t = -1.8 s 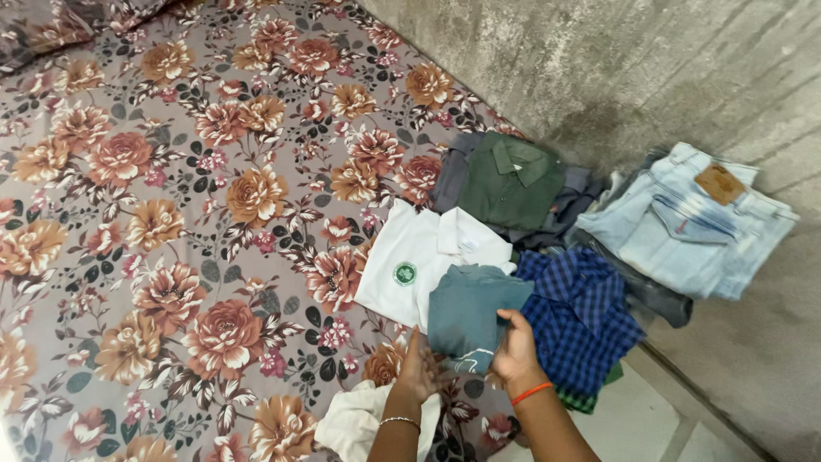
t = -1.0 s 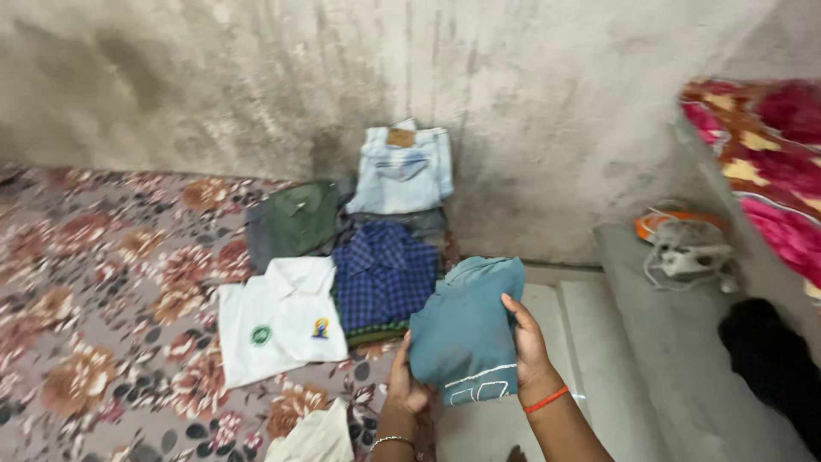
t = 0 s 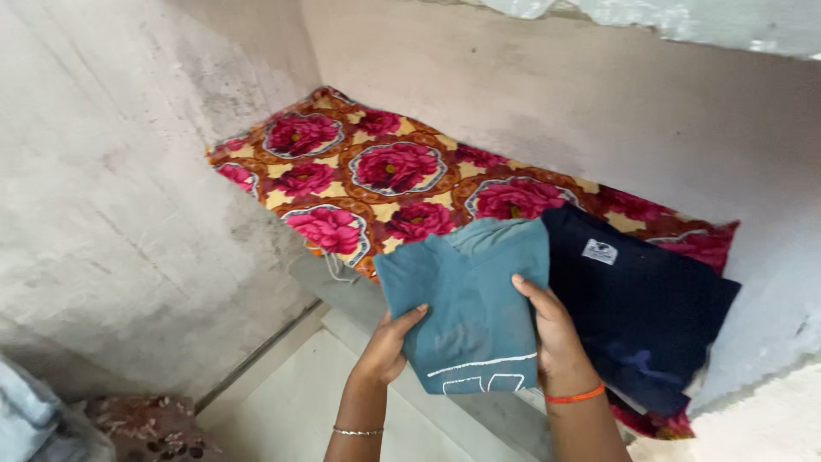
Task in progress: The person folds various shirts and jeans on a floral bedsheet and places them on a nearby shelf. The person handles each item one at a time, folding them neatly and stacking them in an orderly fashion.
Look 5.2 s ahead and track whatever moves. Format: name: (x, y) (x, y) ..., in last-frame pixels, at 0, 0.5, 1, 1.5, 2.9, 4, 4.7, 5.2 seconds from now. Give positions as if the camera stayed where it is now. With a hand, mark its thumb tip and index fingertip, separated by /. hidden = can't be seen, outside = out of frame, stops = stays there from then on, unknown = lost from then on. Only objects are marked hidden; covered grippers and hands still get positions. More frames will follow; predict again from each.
teal T-shirt: (470, 308) (638, 279) (648, 302) (643, 301) (596, 282) stops
left hand: (423, 307)/(425, 293) (598, 230)/(595, 207) (601, 249)/(595, 203) (601, 245)/(603, 200) (526, 286)/(518, 256) outside/(162, 437) outside outside
right hand: (518, 280)/(497, 271) (717, 274)/(749, 259) (736, 305)/(773, 270) (682, 276)/(747, 260) (527, 307)/(538, 277) outside/(165, 431) outside outside

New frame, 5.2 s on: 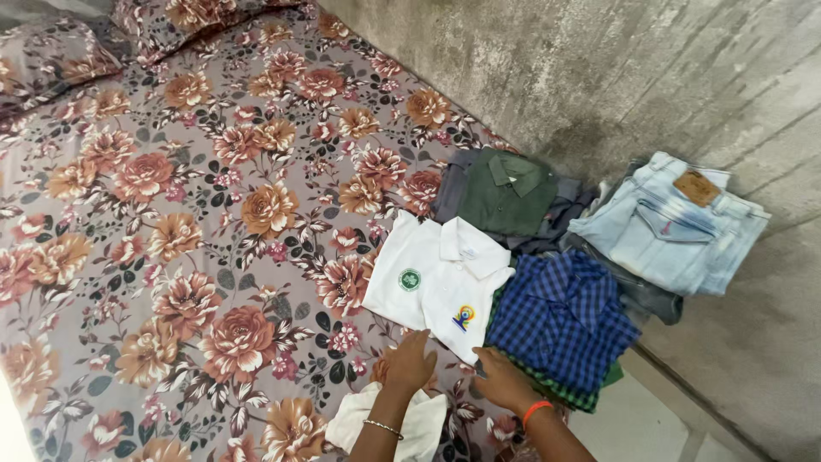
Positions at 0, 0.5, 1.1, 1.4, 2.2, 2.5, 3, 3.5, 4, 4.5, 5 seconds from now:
white polo shirt: (437, 282) (435, 266) (441, 265) (439, 262) (450, 328) (511, 407) outside hidden hidden hidden hidden
left hand: (435, 351)/(426, 329) (394, 319)/(380, 297) (382, 301)/(376, 296) (382, 291)/(383, 284) (405, 308)/(412, 307) (455, 334)/(465, 320) outside unknown
right hand: (475, 376)/(475, 348) (460, 352)/(460, 353) (459, 332)/(457, 335) (459, 333)/(459, 323) (480, 330)/(467, 323) (562, 400)/(546, 366) outside unknown

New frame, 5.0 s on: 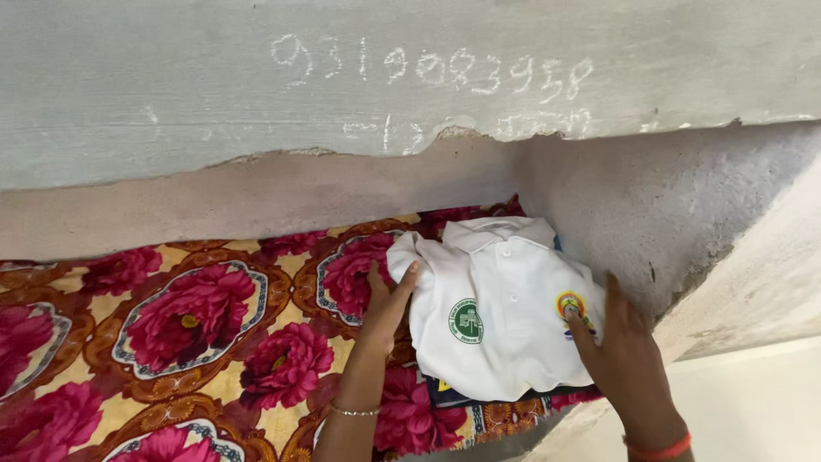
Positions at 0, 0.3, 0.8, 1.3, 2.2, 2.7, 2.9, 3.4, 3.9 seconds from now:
white polo shirt: (500, 308) (510, 297) (518, 293) (508, 289) (504, 291) (506, 282) (503, 279) (509, 284) (509, 284)
left hand: (416, 265)/(371, 265) (453, 240)/(415, 210) (448, 228)/(429, 246) (420, 221)/(425, 225) (450, 270)/(414, 239) (565, 376)/(565, 303) (557, 380)/(568, 307) (548, 362)/(561, 313) (518, 392)/(527, 321)
right hand: (570, 317)/(609, 280) (537, 241)/(558, 215) (528, 231)/(544, 205) (527, 238)/(540, 212) (524, 280)/(523, 263) (565, 234)/(572, 217) (564, 217)/(551, 213) (515, 259)/(540, 226) (541, 334)/(573, 293)

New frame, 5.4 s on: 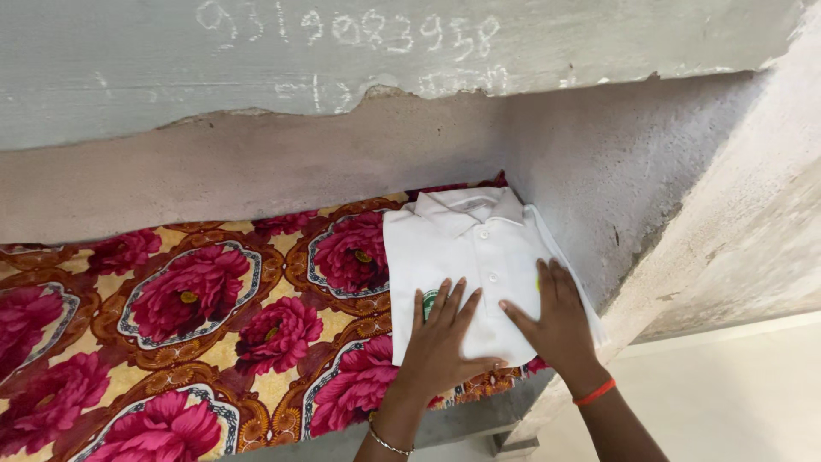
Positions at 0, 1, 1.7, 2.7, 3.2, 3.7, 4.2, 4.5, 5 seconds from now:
left hand: (504, 367)/(479, 289) (483, 370)/(482, 304) (439, 431)/(399, 381) outside outside outside outside outside outside
right hand: (504, 307)/(544, 261) (493, 351)/(498, 306) (431, 419)/(415, 390) outside outside outside outside outside outside

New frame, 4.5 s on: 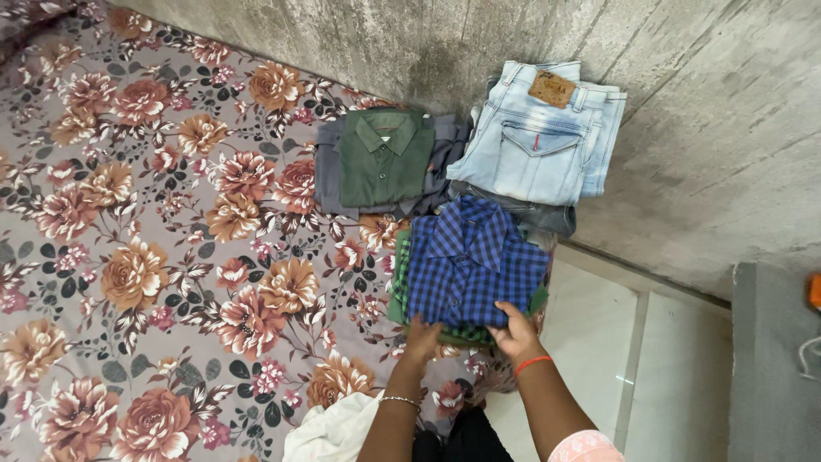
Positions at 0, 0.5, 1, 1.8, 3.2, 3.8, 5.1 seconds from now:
blue checked shirt: (472, 263) (469, 295) (472, 309) (506, 361) outside outside outside
left hand: (442, 320)/(422, 311) (412, 303)/(408, 305) (421, 331)/(418, 324) (457, 313)/(445, 315) outside outside outside
right hand: (497, 302)/(498, 298) (494, 346)/(486, 333) (507, 333)/(498, 324) (535, 336)/(518, 333) outside outside outside

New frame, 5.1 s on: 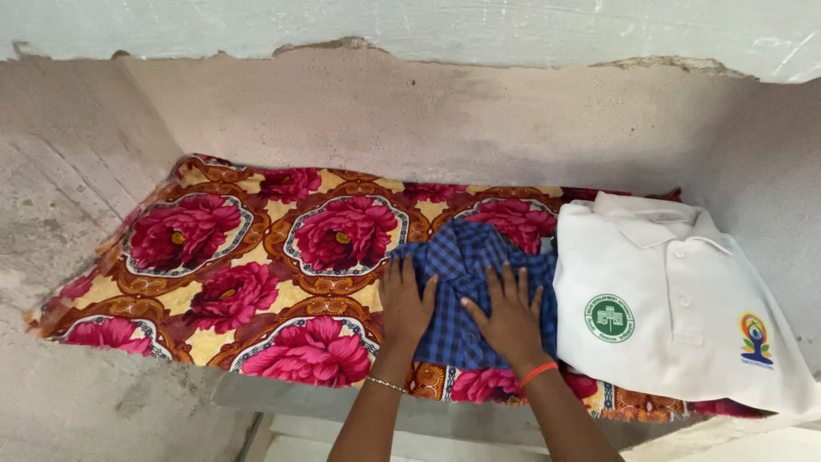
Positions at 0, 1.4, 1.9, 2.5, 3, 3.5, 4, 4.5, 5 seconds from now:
blue checked shirt: (472, 295) (486, 299) (451, 309) (451, 309) hidden hidden hidden hidden hidden
left hand: (438, 275)/(408, 251) (403, 311)/(395, 315) (383, 358)/(380, 342) outside outside outside outside outside outside
right hand: (469, 300)/(497, 266) (434, 362)/(425, 340) (397, 373)/(388, 343) outside outside outside outside outside outside

